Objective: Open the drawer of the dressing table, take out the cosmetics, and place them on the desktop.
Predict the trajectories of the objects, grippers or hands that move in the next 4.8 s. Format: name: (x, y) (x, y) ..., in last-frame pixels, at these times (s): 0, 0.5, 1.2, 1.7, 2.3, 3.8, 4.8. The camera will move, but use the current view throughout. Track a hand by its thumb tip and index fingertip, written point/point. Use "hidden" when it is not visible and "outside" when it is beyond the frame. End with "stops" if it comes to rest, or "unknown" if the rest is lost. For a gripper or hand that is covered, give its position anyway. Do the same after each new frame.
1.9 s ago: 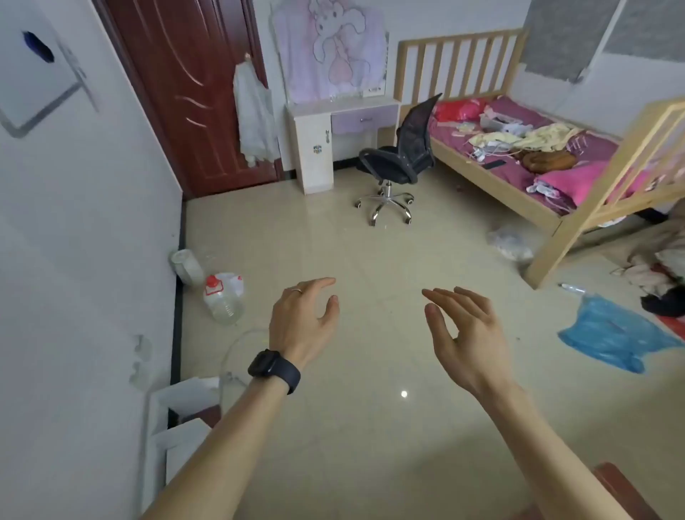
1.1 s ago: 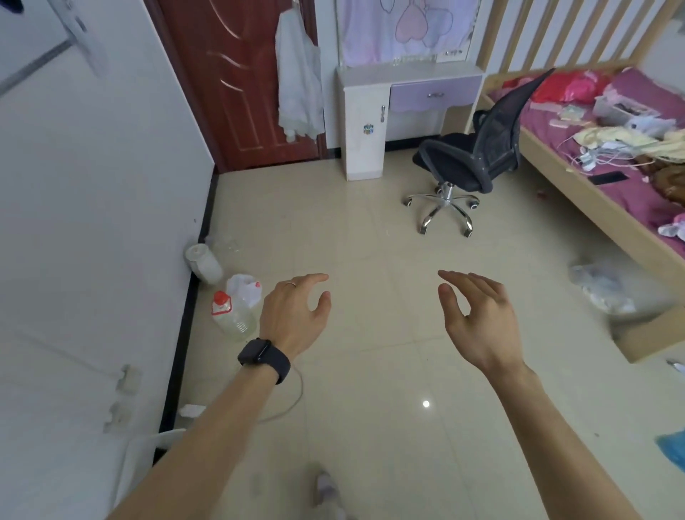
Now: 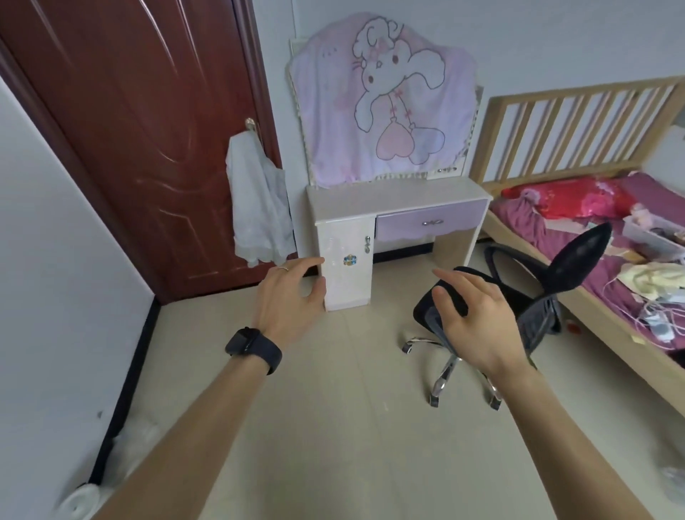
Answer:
lilac dressing table drawer: (431, 222) (431, 222) (431, 222) (431, 222) (435, 220) (448, 230) (441, 255)
left hand: (317, 282)/(320, 263) (333, 186)/(336, 177) (371, 178)/(374, 175) (389, 204)/(388, 198) (388, 205)/(388, 200) (404, 226)/(411, 221) (413, 242)/(420, 240)
right hand: (438, 291)/(433, 274) (396, 191)/(397, 183) (412, 179)/(413, 178) (422, 217)/(418, 226) (423, 204)/(422, 213) (416, 215)/(429, 225) (424, 238)/(434, 240)

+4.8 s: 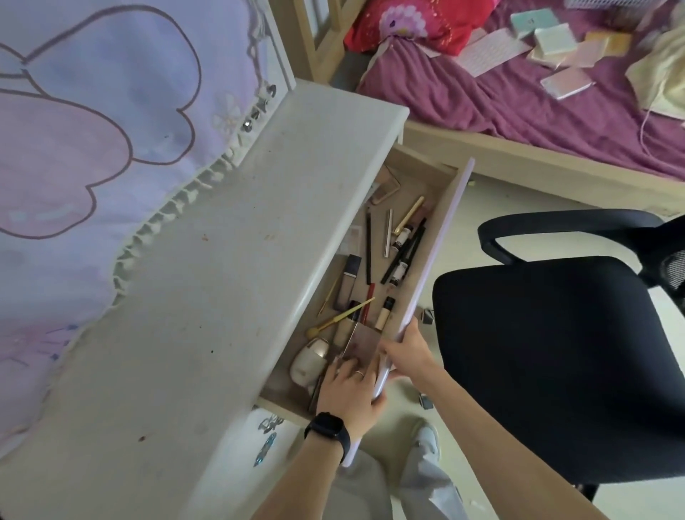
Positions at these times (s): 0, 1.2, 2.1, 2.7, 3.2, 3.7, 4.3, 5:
lilac dressing table drawer: (401, 295) (385, 282) (402, 277) stops
silver square compact: hidden (325, 371) (286, 396) (82, 454) (9, 472) (24, 472) (16, 457) (34, 455)
mauve rectangular palette: (363, 343) (363, 343) (325, 350) (168, 368) (57, 412) (78, 409) (70, 384) (76, 380)
left hand: (380, 392)/(379, 354) (317, 379)/(316, 351) (283, 395)/(279, 377) (63, 448)/(61, 425) (3, 466)/outside (51, 456)/(5, 450) (39, 441)/(5, 430) (101, 434)/(69, 412)
right hand: (383, 346)/(396, 317) (364, 326)/(378, 295) (330, 341)/(320, 344) (168, 367)/(128, 356) (56, 409)/(18, 414) (63, 439)/(56, 400) (65, 408)/(38, 381) (153, 409)/(129, 380)

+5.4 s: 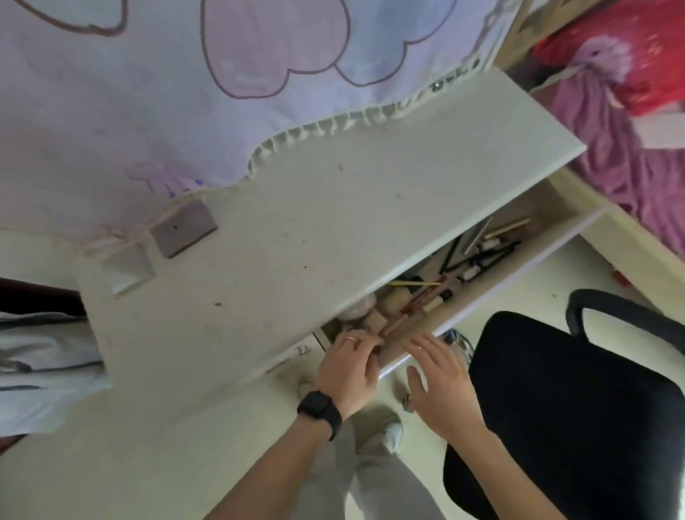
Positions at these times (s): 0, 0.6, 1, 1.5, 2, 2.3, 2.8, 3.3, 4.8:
brown nine-pan eyeshadow palette: hidden hidden (365, 345) (330, 343) (238, 301) (167, 310) (146, 310) (148, 309) (140, 313)
beige foundation bottle with round black cap: (400, 296) (400, 296) (396, 298) (390, 298) (394, 276) (289, 245) (233, 181) (247, 174) (238, 170)
left hand: (372, 357)/(380, 340) (361, 347)/(364, 321) (377, 357)/(372, 328) (345, 357)/(340, 319) (254, 312)/(242, 279) (184, 322)/(171, 289) (157, 326)/(151, 285) (157, 324)/(152, 281) (356, 341)/(356, 327)
right hand: (413, 376)/(409, 351) (410, 339)/(409, 348) (397, 305)/(410, 311) (379, 286)/(406, 301) (366, 294)/(394, 283) (267, 263)/(286, 255) (222, 200)/(239, 181) (238, 195)/(256, 180) (401, 347)/(401, 350)

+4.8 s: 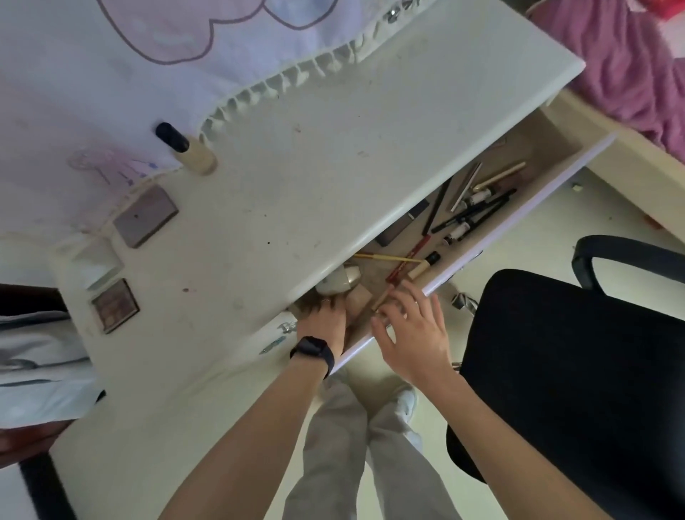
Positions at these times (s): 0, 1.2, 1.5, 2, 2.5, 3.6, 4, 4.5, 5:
small clear square blush compact: hidden (233, 355) (198, 317) (173, 266) (173, 267) (163, 268) stops
peach cosmetic tube: (359, 299) (344, 323) (302, 292) (229, 185) (205, 170) (194, 164) stops
white oval bottle with clear cap: (338, 280) (338, 280) (338, 280) (338, 280) (338, 280) (338, 280) (338, 280) (363, 296) (357, 309)
left hand: (337, 315)/(338, 300) (246, 364)/(229, 326) (204, 328)/(189, 293) (174, 277)/(165, 250) (174, 281)/(165, 252) (235, 287)/(236, 257) (350, 320)/(358, 291) (341, 312)/(360, 285) (354, 319)/(351, 298)
right hand: (378, 318)/(382, 321) (344, 313)/(340, 311) (297, 301)/(292, 287) (220, 191)/(226, 186) (202, 174)/(197, 163) (343, 242)/(338, 231) (399, 303)/(402, 296) stops

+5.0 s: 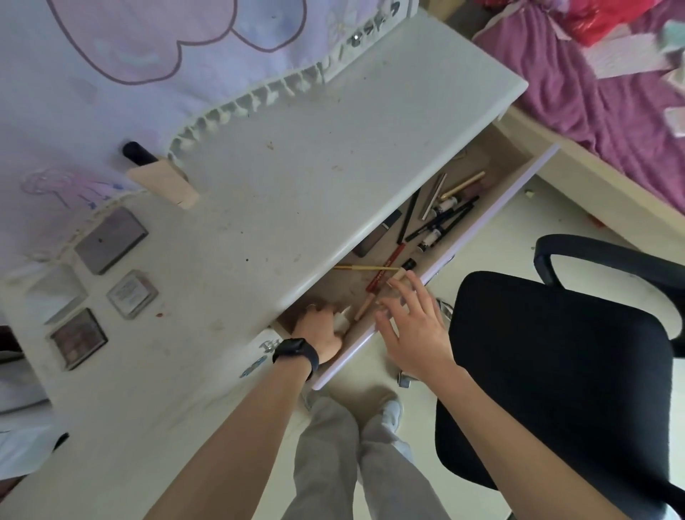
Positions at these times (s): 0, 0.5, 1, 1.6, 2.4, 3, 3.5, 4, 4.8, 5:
white oval bottle with clear cap: (339, 321) (322, 274) (253, 242) (208, 241) (183, 212) (193, 209) (191, 202) stops
square foundation bottle with dark square cap: (378, 233) (378, 233) (393, 223) (402, 218) (212, 222) (217, 224) (213, 224) (207, 221) stops
left hand: (337, 330)/(333, 310) (316, 279)/(317, 260) (250, 248)/(243, 232) (204, 245)/(186, 226) (193, 220)/(180, 203) (199, 223)/(192, 218) (190, 245)/(178, 221) (337, 312)/(333, 292) (389, 346)/(395, 315) (390, 344)/(394, 313)
right hand: (381, 312)/(380, 306) (390, 255)/(396, 250) (377, 238)/(385, 236) (384, 227)/(421, 230) (211, 240)/(228, 224) (221, 247)/(235, 229) (222, 255)/(236, 227) (393, 298)/(418, 284) (434, 282)/(446, 274) (434, 280)/(446, 273)

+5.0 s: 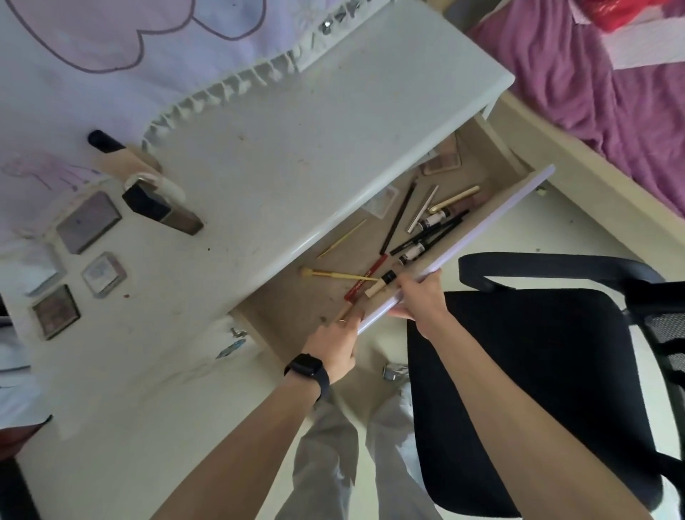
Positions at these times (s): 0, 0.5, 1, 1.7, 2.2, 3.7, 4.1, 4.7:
lilac dressing table drawer: (407, 255) (394, 263) stops
small translucent plastic case: (380, 201) (380, 201) (380, 201) (378, 227) (376, 246) (127, 362) (67, 370) (84, 365)
tan contour palette: (441, 155) (441, 155) (441, 155) (441, 155) (443, 157) (200, 334) (114, 331) (128, 324)
white false eyelash tray: hidden (428, 159) (428, 159) (423, 197) (414, 221) stops
left hand: (347, 341)/(356, 311) (373, 284)/(366, 271) (404, 245)/(397, 212) (408, 247)/(415, 217) (370, 255)/(362, 221) (125, 358)/(107, 344) (58, 363)/(40, 355) (75, 364)/(65, 349)
right hand: (398, 281)/(413, 274) (412, 274)/(448, 260) (437, 243)/(450, 221) (444, 205)/(452, 197) (436, 167)/(466, 163) (208, 341)/(228, 323) (96, 311)/(103, 299) (125, 310)/(137, 295)

